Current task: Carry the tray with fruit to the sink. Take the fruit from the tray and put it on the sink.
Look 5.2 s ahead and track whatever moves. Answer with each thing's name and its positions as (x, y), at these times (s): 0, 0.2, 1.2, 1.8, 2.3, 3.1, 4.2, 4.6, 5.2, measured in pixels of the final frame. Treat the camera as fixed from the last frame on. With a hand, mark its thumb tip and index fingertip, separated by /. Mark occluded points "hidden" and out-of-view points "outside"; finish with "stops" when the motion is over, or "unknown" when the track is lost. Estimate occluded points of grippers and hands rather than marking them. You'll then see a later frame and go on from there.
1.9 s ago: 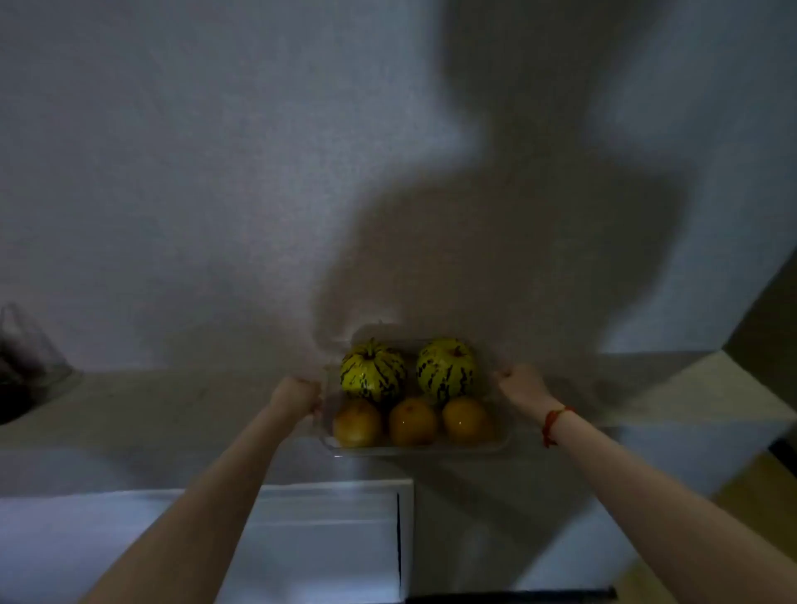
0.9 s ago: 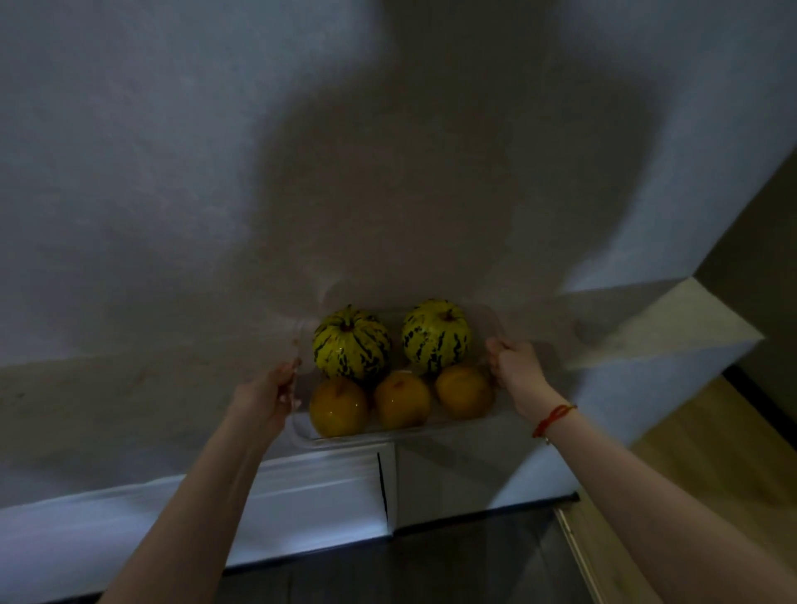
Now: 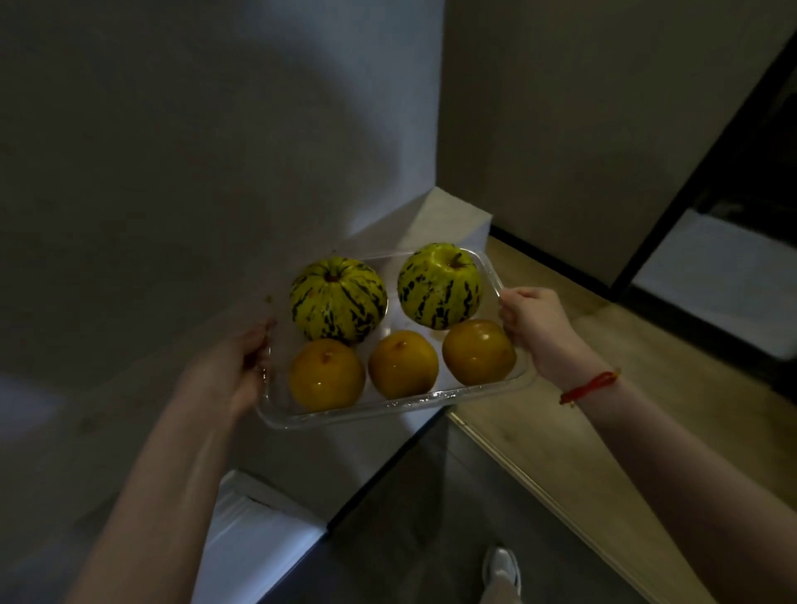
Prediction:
clear plastic tray: (392, 338) (442, 317) (705, 201) outside outside outside outside outside outside
green striped melon: (339, 300) (400, 276) (711, 139) outside outside outside outside outside outside
green striped melon: (440, 285) (493, 271) (773, 170) outside outside outside outside outside outside
round orange fruit: (326, 375) (386, 346) (673, 186) (767, 136) outside outside outside outside outside
round orange fruit: (402, 364) (453, 343) (714, 213) outside outside outside outside outside outside
round orange fruit: (478, 351) (526, 337) (776, 236) outside outside outside outside outside outside
left hand: (264, 333)/(277, 324) (328, 304)/(343, 293) (635, 151)/(657, 143) (738, 106)/(761, 98) outside outside outside outside outside
right hand: (497, 295)/(498, 305) (552, 281)/(551, 291) outside outside outside outside outside outside outside

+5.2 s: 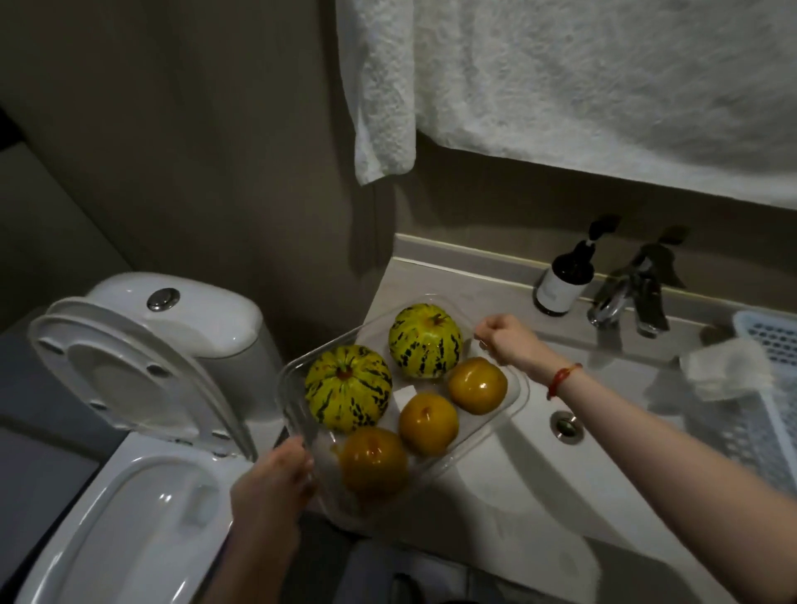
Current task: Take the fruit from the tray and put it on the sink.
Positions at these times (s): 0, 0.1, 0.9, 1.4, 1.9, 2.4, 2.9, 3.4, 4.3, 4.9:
clear plastic tray: (401, 405) (397, 412) (382, 418) stops
green striped melon: (347, 387) (345, 400) (345, 433) (344, 433) (345, 433) (345, 433) (345, 433) (345, 431) (344, 429) (356, 380)
green striped melon: (425, 340) (412, 343) (376, 353) (371, 353) (367, 354) (378, 353) (432, 276) (481, 277) stops
round orange fruit: (372, 462) (381, 468) (407, 475) stops
round orange fruit: (477, 385) (468, 380) (434, 364) stops
left hand: (306, 447)/(323, 445) (311, 462)/(319, 451) (354, 511)/(349, 498) (354, 513)/(366, 510) (317, 434)/(312, 424) (372, 392)/(361, 316) (423, 313)/(424, 248) (475, 305)/(475, 251) (333, 454)/(348, 386) (362, 423)/(350, 345)
right hand: (476, 326)/(478, 341) (460, 323)/(461, 336) (411, 320)/(407, 326) (404, 314)/(401, 324) (379, 332)/(381, 292) (372, 390)/(378, 322) (415, 311)/(436, 250) (466, 306)/(495, 258) (359, 447)/(338, 394) (363, 418)/(351, 339)

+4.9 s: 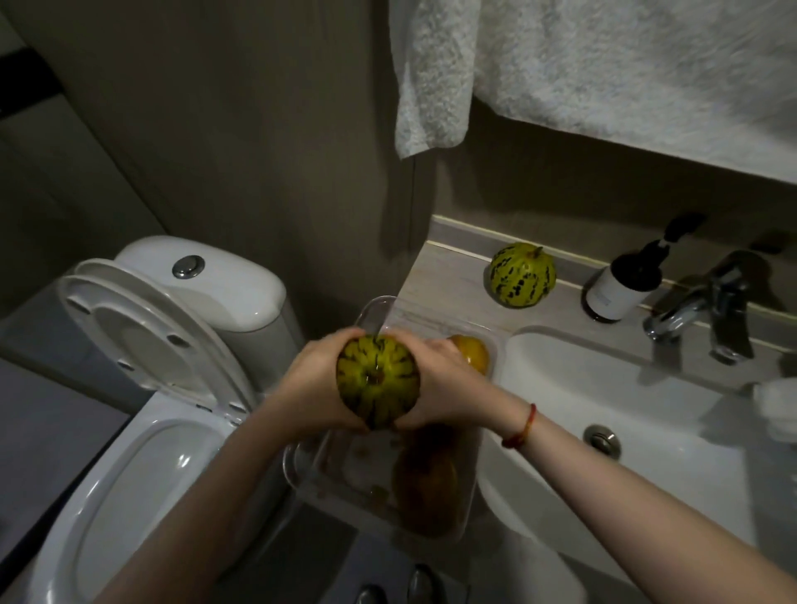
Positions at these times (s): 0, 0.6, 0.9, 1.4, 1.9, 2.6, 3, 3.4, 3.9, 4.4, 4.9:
green striped melon: (377, 379) (452, 261) (457, 255) stops
round orange fruit: (426, 479) (426, 479) (426, 479) (426, 479) (426, 479) (426, 479) (426, 479) (426, 479) (426, 479) (420, 470) (517, 309)
round orange fruit: (430, 438) (430, 438) (430, 438) (430, 438) (430, 438) (404, 311) (422, 272) (427, 287) stops
round orange fruit: (470, 354) (470, 354) (470, 354) (470, 354) (459, 359) (474, 304) (467, 290) (465, 296) (463, 304) stops
left hand: (380, 428)/(375, 339) (441, 293)/(445, 237) (449, 282)/(445, 222) (428, 287)/(421, 266) (463, 371)/(449, 338) (421, 339)/(396, 295) (436, 291)/(413, 266) (439, 304)/(418, 285) (416, 302)/(416, 275) (417, 504)/(426, 451) (512, 321)/(514, 276)
right hand: (381, 421)/(376, 332) (453, 294)/(467, 231) (458, 281)/(477, 223) (450, 306)/(457, 265) (456, 381)/(458, 330) (461, 332)/(479, 278) (456, 310)/(476, 272) (459, 320)/(472, 282) (466, 317)/(473, 278) (414, 497)/(420, 449) (497, 331)/(531, 288)

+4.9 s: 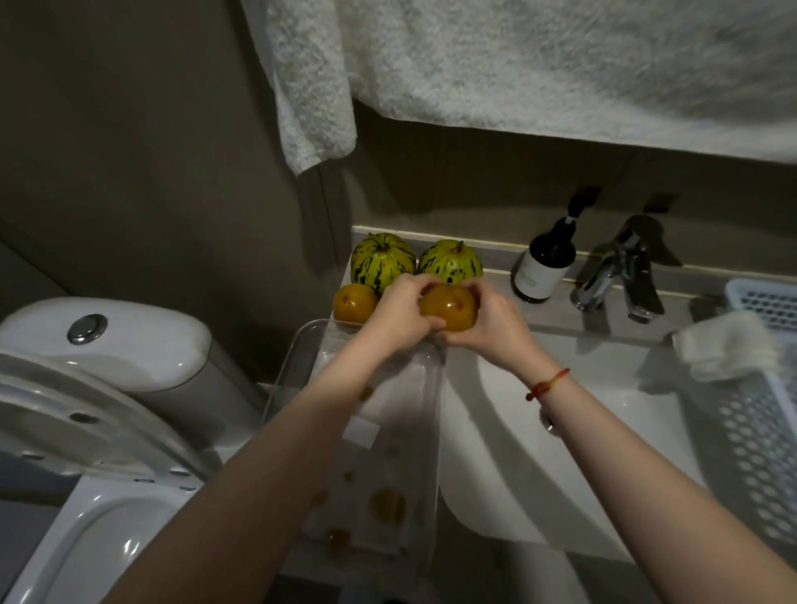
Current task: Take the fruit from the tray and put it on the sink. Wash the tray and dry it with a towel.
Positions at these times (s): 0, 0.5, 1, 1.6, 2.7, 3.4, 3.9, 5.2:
clear plastic tray: (356, 442) (356, 442) (356, 442) (347, 440) (477, 350) (512, 385) (522, 384) (584, 423)
chrome faucet lever: (633, 249) (633, 249) (633, 249) (633, 249) (633, 249) (639, 236) (638, 234) (631, 233)
left hand: (445, 322)/(439, 276) (433, 310)/(436, 279) (300, 385)/(268, 356) (284, 433)/(293, 400) (451, 393)/(409, 344) (512, 434)/(448, 384) (527, 429)/(457, 385) (573, 447)/(536, 396)
right hand: (433, 335)/(458, 284) (434, 339)/(456, 295) (431, 339)/(453, 289) (431, 400)/(445, 432) (687, 262)/(665, 290) (657, 250)/(664, 261) (668, 234)/(671, 251) (686, 418)/(685, 392)

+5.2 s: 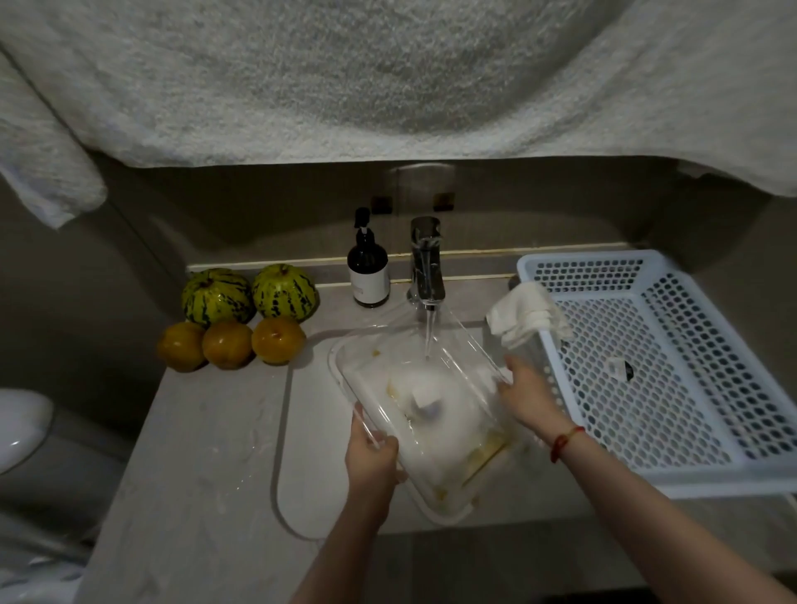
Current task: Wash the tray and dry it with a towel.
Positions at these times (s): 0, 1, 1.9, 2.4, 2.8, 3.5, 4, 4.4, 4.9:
clear plastic tray: (427, 408) (418, 404) (364, 370) (353, 377) (353, 367) (367, 366) (432, 385) (415, 385) (362, 390)
left hand: (397, 434)/(366, 395) (344, 406)/(330, 404) (311, 435)/(300, 391) (295, 446)/(283, 400) (296, 436)/(285, 390) (296, 413)/(286, 390) (340, 408)/(350, 409) (332, 419)/(333, 425) (280, 422)/(276, 408)
right hand: (500, 383)/(503, 360) (481, 344)/(480, 348) (379, 384)/(385, 344) (395, 407)/(386, 376) (434, 379)/(427, 334) (447, 365)/(439, 343) (511, 398)/(511, 368) (503, 396)/(498, 375) (431, 365)/(441, 382)

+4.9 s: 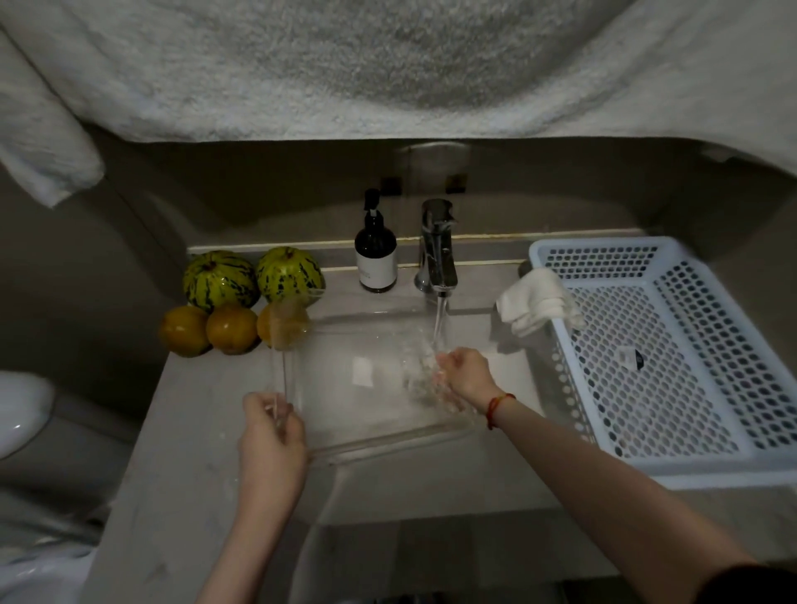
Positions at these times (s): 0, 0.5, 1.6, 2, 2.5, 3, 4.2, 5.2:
clear plastic tray: (371, 377) (352, 377) (325, 378) (382, 377) (432, 376) (420, 386) (382, 365) (333, 379)
left hand: (289, 410)/(285, 396) (291, 440)/(263, 375) (254, 481)/(229, 413) (286, 406)/(281, 387) (348, 382)/(353, 378) (331, 384)/(334, 376) (313, 413)/(302, 392) (246, 424)/(236, 389)
right hand: (439, 352)/(450, 370) (422, 366)/(415, 345) (399, 346)/(378, 326) (456, 345)/(460, 360) (395, 393)/(389, 353) (466, 386)/(438, 360) (471, 342)/(460, 328) (403, 372)/(406, 365)

